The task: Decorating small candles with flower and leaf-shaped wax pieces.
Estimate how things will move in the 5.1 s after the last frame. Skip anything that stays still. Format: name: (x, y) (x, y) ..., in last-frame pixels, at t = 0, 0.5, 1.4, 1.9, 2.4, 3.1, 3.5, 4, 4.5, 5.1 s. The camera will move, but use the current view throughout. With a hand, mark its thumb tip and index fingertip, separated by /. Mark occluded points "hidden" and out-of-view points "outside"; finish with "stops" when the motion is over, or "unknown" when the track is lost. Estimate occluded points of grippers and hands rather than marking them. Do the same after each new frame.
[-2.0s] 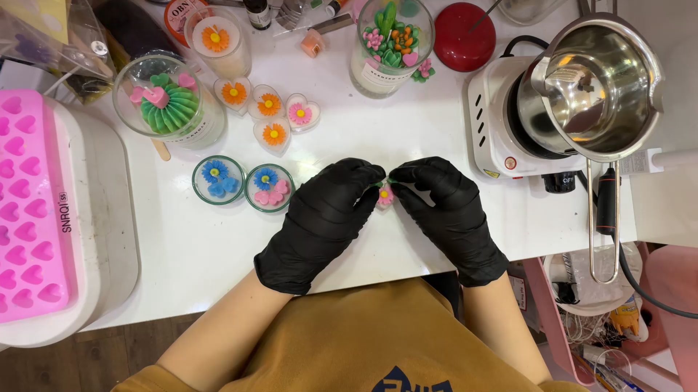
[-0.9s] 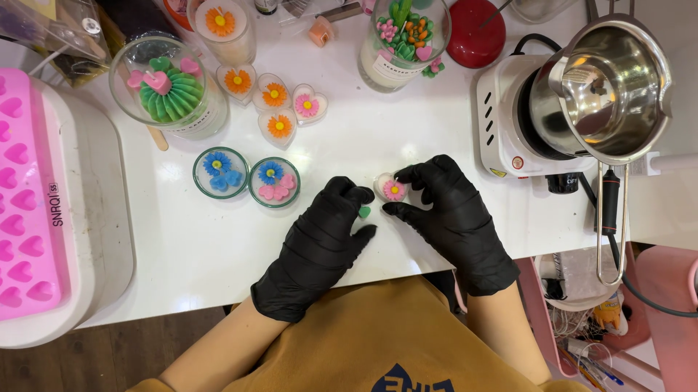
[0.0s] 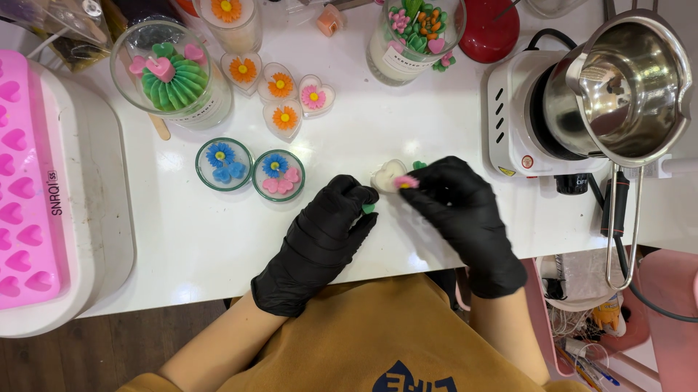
pink wax daisy: (406, 183) (405, 196) (403, 222) stops
green heart-shaped wax leaf: (369, 208) (374, 193) (377, 192) stops
green heart-shaped wax leaf: (419, 166) (419, 166) (412, 182) (413, 183) (404, 186) (388, 189) (388, 185) stops
left hand: (370, 220)/(372, 198) (381, 204)/(378, 172) (381, 203)/(378, 172) (378, 201)/(379, 174) (378, 203)/(378, 172) (379, 203)/(380, 175) (379, 202)/(380, 174) (377, 206)/(381, 175) (378, 203)/(378, 174) (368, 194)/(373, 171)
right hand: (408, 197)/(415, 182) (404, 209)/(412, 188) (412, 197)/(414, 170) (415, 193)/(415, 172) (408, 196)/(411, 178) (396, 196)/(397, 179) (404, 190)/(402, 175) (404, 190)/(403, 174) (405, 227)/(408, 194) (405, 233)/(413, 207)

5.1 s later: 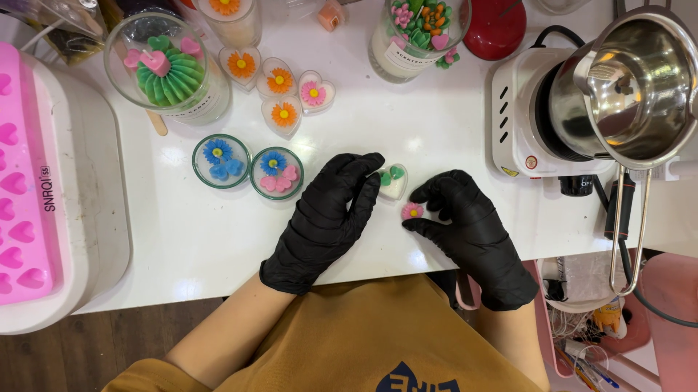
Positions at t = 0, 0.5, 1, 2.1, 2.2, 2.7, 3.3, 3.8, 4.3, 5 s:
pink wax daisy: (412, 211) (402, 184) (395, 191) (398, 195) (401, 197) (394, 189) (392, 190) (395, 187) (395, 187) (392, 141)
green heart-shaped wax leaf: (385, 179) (385, 179) (385, 179) (385, 179) (385, 179) (385, 179) (385, 179) (385, 179) (385, 179) (380, 126)
green heart-shaped wax leaf: (397, 172) (397, 172) (397, 172) (397, 172) (397, 172) (397, 172) (397, 172) (397, 172) (397, 172) (395, 123)
white heart-shaped tealight candle: (392, 183) (392, 183) (392, 183) (392, 183) (392, 183) (392, 183) (392, 183) (392, 183) (391, 182) (389, 133)
left hand: (373, 184)/(379, 160) (368, 186)/(379, 157) (369, 188)/(379, 159) (370, 187)/(379, 160) (369, 186)/(378, 159) (367, 185)/(376, 158) (367, 185)/(377, 159) (367, 184)/(377, 156) (368, 188)/(378, 156) (381, 207)/(376, 155)
right hand: (409, 225)/(417, 199) (417, 186)/(417, 170) (409, 190)/(408, 177) (390, 210)/(400, 180) (399, 213)/(405, 186) (402, 204)/(401, 180) (397, 207)/(400, 181) (400, 214)/(411, 165) (389, 207)/(398, 154) (382, 160)/(411, 97)

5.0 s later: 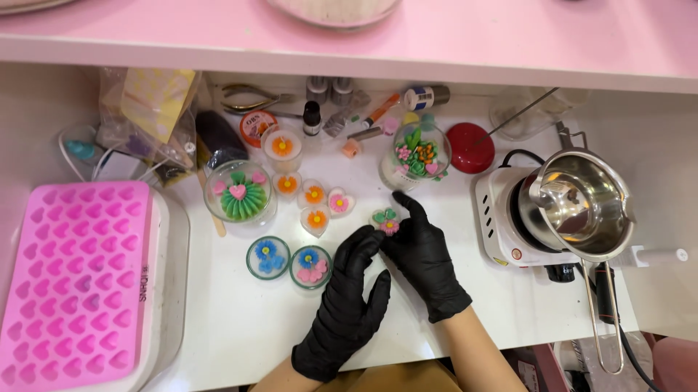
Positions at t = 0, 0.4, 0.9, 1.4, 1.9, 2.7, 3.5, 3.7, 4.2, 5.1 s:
pink wax daisy: (388, 226) (379, 206) (379, 206) (379, 206) (379, 206) (379, 206) hidden hidden hidden (390, 219)
green heart-shaped wax leaf: (378, 217) (370, 196) (370, 196) (370, 196) (370, 196) (370, 196) hidden hidden hidden (381, 207)
green heart-shaped wax leaf: (389, 213) (382, 194) (382, 194) (382, 194) (382, 194) (382, 194) hidden hidden hidden (394, 205)
white heart-shaped tealight candle: (385, 221) (376, 202) (376, 202) (376, 202) (376, 202) (376, 202) hidden hidden hidden (387, 214)
glass candle with blue daisy and pink flowers: (311, 266) (311, 266) (311, 266) (311, 266) (311, 266) (307, 272) (333, 167) (325, 153) (325, 152) hidden
glass candle with all-blue flowers: (267, 256) (267, 256) (267, 256) (267, 256) (267, 256) (274, 256) (285, 259) (290, 258) (292, 257) (360, 167)
green and pink wax flower cluster: hidden hidden hidden (425, 207) (392, 234) hidden (365, 253) stops
left hand: (385, 278)/(376, 237) (394, 287)/(392, 248) (394, 289)/(402, 259) (396, 284)/(403, 256) (350, 284)/(346, 255) (295, 280)/(251, 237) (302, 278)/(269, 238) (306, 276)/(275, 239) (311, 279)/(280, 241) (367, 188)/(351, 148)
right hand: (383, 243)/(400, 194) (389, 251)/(399, 196) (426, 198)/(451, 158) (409, 213)/(423, 190) (378, 245)/(382, 206) (318, 296)/(312, 240) (327, 192)/(334, 130) (320, 178)/(318, 116) (326, 180)/(336, 117) (379, 231)/(396, 183)

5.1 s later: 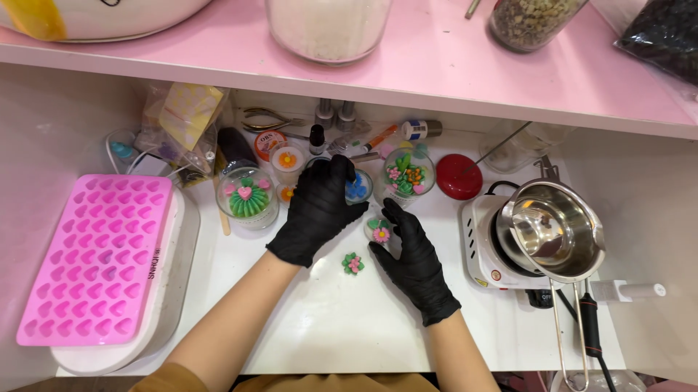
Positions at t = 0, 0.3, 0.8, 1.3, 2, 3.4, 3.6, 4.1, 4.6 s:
pink wax daisy: (381, 234) (379, 231) (373, 223) (365, 219) stops
green heart-shaped wax leaf: (373, 223) (372, 220) (367, 213) (356, 210) (351, 214) stops
green heart-shaped wax leaf: (385, 222) (384, 219) (377, 212) (367, 208) (363, 211) stops
white heart-shaped tealight candle: (378, 230) (378, 226) (372, 219) (362, 216) stops
green and pink wax flower cluster: (352, 264) (352, 264) (352, 264) (355, 265) (325, 246) (406, 169) (331, 142) (269, 152) (272, 152)
left hand: (362, 206)/(349, 169) (364, 202)/(355, 166) (357, 244)/(349, 217) (358, 273)/(357, 250) (333, 261)/(327, 232) (412, 174)/(408, 157) (338, 148)/(327, 125) (275, 157)/(268, 146) (280, 156)/(274, 145)
right hand: (372, 246)/(388, 202) (372, 247)/(392, 210) (375, 243)/(390, 213) (378, 243)/(386, 210) (389, 236)/(389, 210) (380, 241)/(386, 220) (384, 245)/(388, 219) (388, 243)/(390, 220) (387, 239)/(387, 218)

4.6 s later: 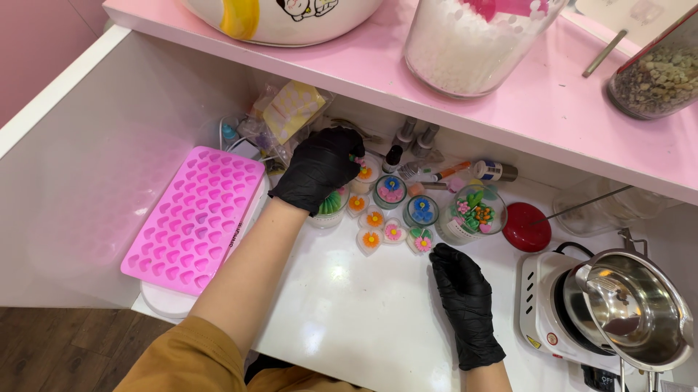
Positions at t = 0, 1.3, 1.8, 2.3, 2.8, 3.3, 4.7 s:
green and pink wax flower cluster: (356, 159) (372, 167) (401, 198) (405, 290) (412, 305) (394, 261) (376, 175)
orange wax daisy: (364, 172) (364, 172) (364, 172) (364, 172) (370, 178) (386, 158) (434, 288)
left hand: (359, 165)/(357, 154) (369, 183)/(377, 159) (398, 210)/(408, 182) (395, 296)/(405, 272) (411, 309)/(423, 294) (396, 279)/(404, 245) (370, 179)/(376, 159)
right hand: (436, 269)/(440, 248) (435, 267)/(438, 248) (436, 266)/(436, 250) (403, 207)/(408, 176) (370, 188)/(371, 171) (385, 171)/(394, 161) (440, 299)/(443, 287)

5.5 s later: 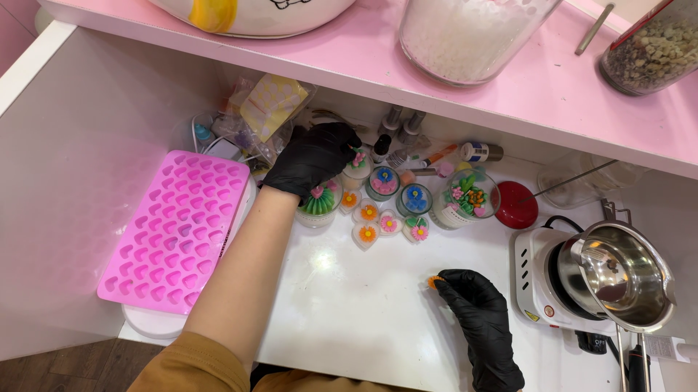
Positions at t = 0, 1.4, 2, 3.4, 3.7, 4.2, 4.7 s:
green and pink wax flower cluster: (358, 157) (408, 274) (413, 274) (410, 240) (411, 245) (415, 238) (416, 240)
orange wax daisy: (435, 281) (403, 281) stops
metal spike with round red base: (515, 205) (515, 205) (496, 228) outside stops
left hand: (351, 153)/(354, 141) (398, 264)/(422, 258) (397, 262)/(421, 260) (402, 251)/(411, 218) (404, 259)/(416, 224) (394, 234)/(417, 225) (399, 241)/(420, 222)
right hand: (441, 287)/(444, 275) (530, 196)/(545, 179) (500, 232)/(528, 205) (416, 320)/(409, 277) (422, 323)/(420, 276) (410, 320)/(413, 273) (417, 310)/(414, 266)

